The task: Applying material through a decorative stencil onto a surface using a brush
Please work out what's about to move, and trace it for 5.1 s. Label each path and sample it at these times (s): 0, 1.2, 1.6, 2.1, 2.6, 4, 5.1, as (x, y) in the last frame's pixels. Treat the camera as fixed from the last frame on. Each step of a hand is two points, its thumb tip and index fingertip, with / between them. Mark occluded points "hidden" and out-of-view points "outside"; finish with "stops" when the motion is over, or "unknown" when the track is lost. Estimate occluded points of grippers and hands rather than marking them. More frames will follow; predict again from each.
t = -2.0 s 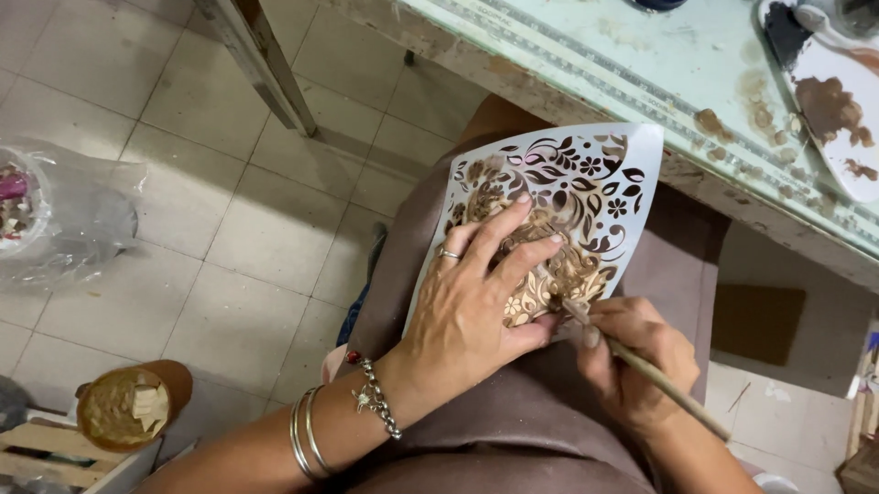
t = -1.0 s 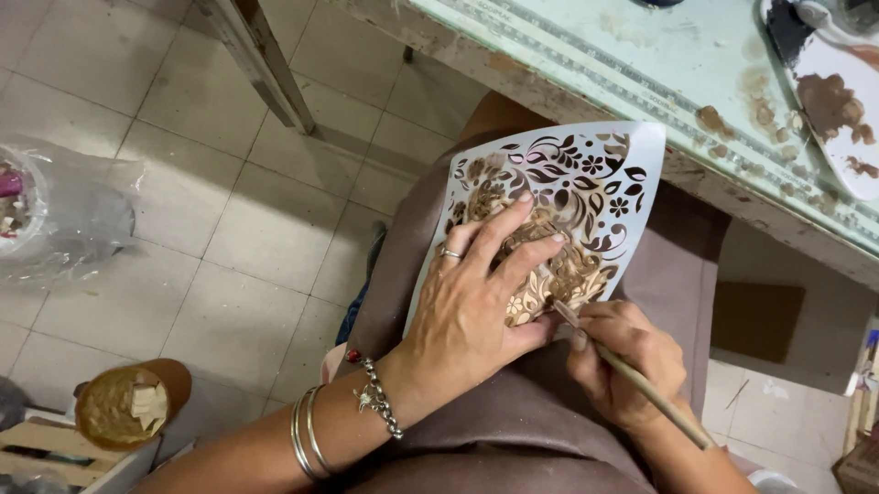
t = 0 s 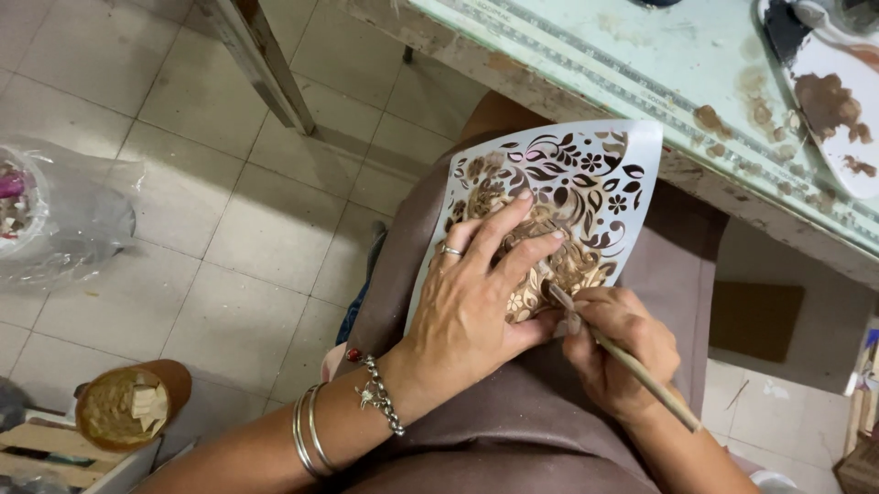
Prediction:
wooden-handled paintbrush: (622, 357) (632, 347) (627, 362) (636, 375) (633, 379) (654, 349) (627, 353)
left hand: (557, 320)/(559, 238) (550, 324)/(561, 246) (548, 321)/(561, 245) (553, 325)/(562, 245) (550, 331)/(561, 245) (545, 327)/(562, 246) (537, 325)/(563, 246)
right hand: (573, 322)/(585, 309) (576, 321)/(589, 304) (570, 331)/(580, 314) (584, 341)/(589, 327) (580, 341)/(593, 327) (601, 318)/(626, 304) (576, 316)/(582, 298)

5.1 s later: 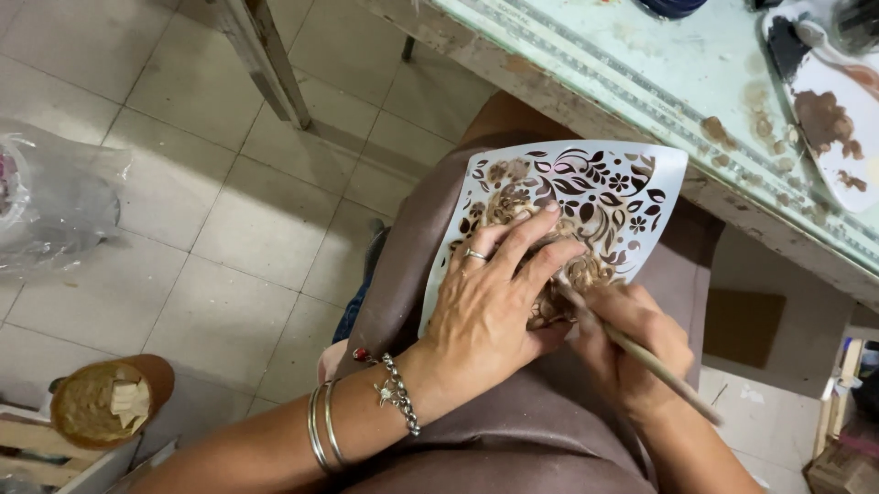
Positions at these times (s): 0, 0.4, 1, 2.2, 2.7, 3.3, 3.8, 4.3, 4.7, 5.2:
wooden-handled paintbrush: (639, 354) (705, 363) outside (856, 287) (645, 364) (647, 350) (674, 348) (660, 363) (636, 380) (627, 376)
left hand: (547, 325)/(579, 247) (545, 343)/(572, 260) (569, 329)/(582, 237) (573, 332)/(584, 238) (550, 338)/(586, 235) (542, 334)/(584, 237) (580, 329)/(585, 235) (572, 332)/(585, 235) (557, 328)/(583, 235) (560, 328)/(578, 233)
right hand: (588, 317)/(595, 300) (650, 334)/(652, 321) outside (791, 263)/(788, 255) (590, 333)/(603, 317) (592, 327)/(602, 309) (614, 319)/(636, 299) (604, 330)/(614, 314) (581, 343)/(590, 333) (575, 337)/(583, 329)

